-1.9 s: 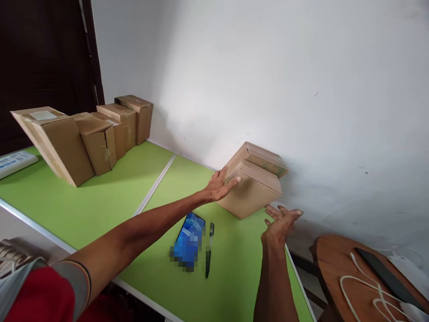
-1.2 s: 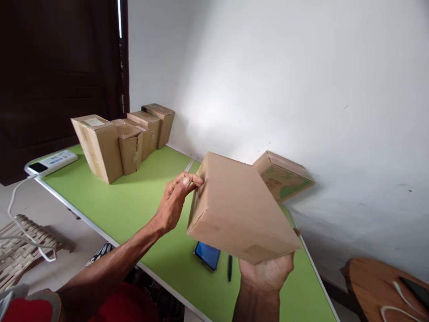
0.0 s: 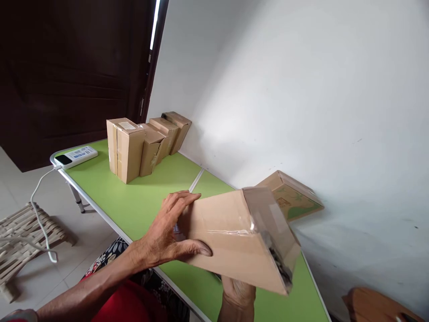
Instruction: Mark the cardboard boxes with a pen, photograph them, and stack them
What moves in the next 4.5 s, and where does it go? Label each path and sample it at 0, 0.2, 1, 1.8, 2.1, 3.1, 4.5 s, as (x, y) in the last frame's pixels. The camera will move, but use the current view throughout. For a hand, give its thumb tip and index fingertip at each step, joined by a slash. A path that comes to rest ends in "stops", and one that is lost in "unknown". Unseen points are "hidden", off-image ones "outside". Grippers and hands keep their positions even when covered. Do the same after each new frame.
plain brown cardboard box: (238, 237) (247, 232) (198, 208) (210, 232) (211, 231) (206, 241) (213, 233)
left hand: (210, 254)/(202, 194) (204, 244)/(199, 191) (178, 184)/(182, 196) (204, 227)/(205, 186) (209, 229)/(206, 185) (204, 204)/(209, 200) (210, 229)/(208, 187)
right hand: (248, 249)/(238, 229) (249, 244)/(248, 228) unknown

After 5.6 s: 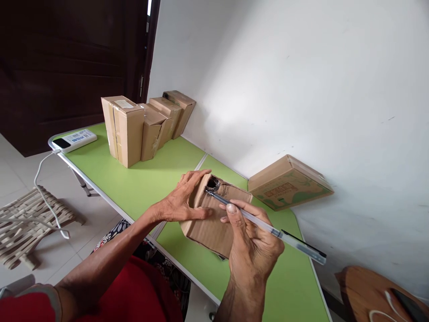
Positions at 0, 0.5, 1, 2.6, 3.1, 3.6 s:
black and clear pen: (265, 226) (250, 214) (253, 204) hidden hidden hidden
right hand: (230, 205)/(231, 201) (236, 201)/(243, 206) (252, 197)/(258, 199) unknown

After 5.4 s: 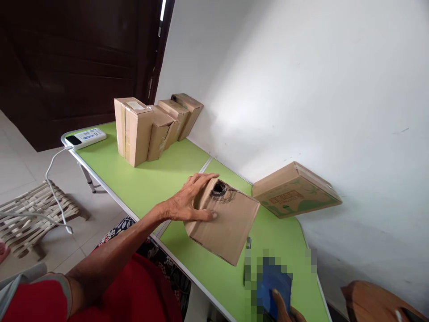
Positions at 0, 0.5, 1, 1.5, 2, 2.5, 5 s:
plain brown cardboard box: (223, 220) (224, 223) (205, 213) (128, 159) (119, 149) (114, 146) (114, 146)
cardboard box with green print: (296, 191) (296, 191) (296, 191) (296, 191) (296, 191) (296, 191) (223, 188)
left hand: (219, 219)/(221, 176) (218, 223)/(221, 177) (190, 216)/(192, 184) (90, 154)/(103, 163) (83, 143)/(92, 145) (186, 200)/(183, 168) (183, 178)/(187, 164)

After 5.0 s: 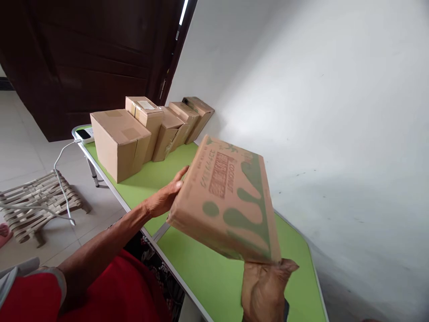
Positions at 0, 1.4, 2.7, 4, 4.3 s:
cardboard box with green print: (228, 199) (238, 206) (243, 221) hidden hidden
left hand: (187, 184)/(191, 169) (197, 182)/(201, 169) (236, 202)/(229, 166) (227, 221)/(236, 178) (227, 222)/(236, 179)

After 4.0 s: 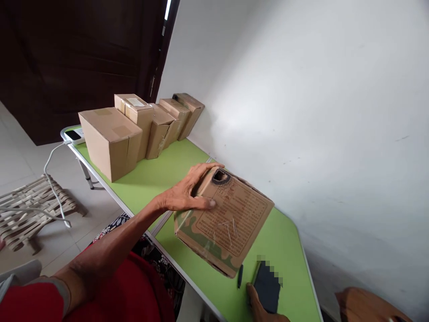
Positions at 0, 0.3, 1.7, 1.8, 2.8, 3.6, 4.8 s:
cardboard box with green print: (223, 220) (222, 221) (217, 228) (215, 220) (229, 222) (219, 224) (227, 221)
black and clear pen: (240, 274) (240, 274) hidden hidden (287, 259) (285, 230) hidden
black smartphone: (266, 287) (265, 287) (266, 297) stops
left hand: (218, 207)/(225, 168) (218, 207)/(224, 168) (218, 178)/(226, 181) (219, 175)/(223, 182) (231, 212)/(235, 168) (227, 214)/(235, 169) (230, 215)/(234, 170)
right hand: (252, 277)/(279, 314) (252, 276)/(279, 315) (226, 179)/(248, 189) (226, 177)/(250, 188) (275, 253)/(274, 263) (246, 201)/(246, 200) (242, 256)/(240, 262)

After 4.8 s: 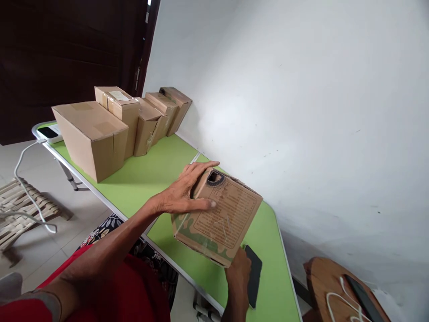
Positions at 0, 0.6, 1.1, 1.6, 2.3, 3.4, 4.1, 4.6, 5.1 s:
cardboard box with green print: (217, 215) (218, 215) (217, 216) (216, 217) (197, 208) (219, 219) (216, 223) (215, 225) (214, 197)
left hand: (220, 209)/(222, 165) (219, 209)/(221, 165) (219, 209)/(220, 165) (217, 209)/(221, 166) (214, 209)/(220, 167) (218, 207)/(220, 164) (215, 216)/(217, 172) (212, 219)/(214, 177) (189, 202)/(190, 174)
right hand: (231, 244)/(229, 250) (239, 254)/(255, 268) (238, 259)/(254, 281) (283, 265)/(271, 252) (204, 242)/(213, 216) (254, 270)/(253, 276) (249, 273)/(251, 285) (236, 259)/(223, 260) (222, 215)/(216, 204)

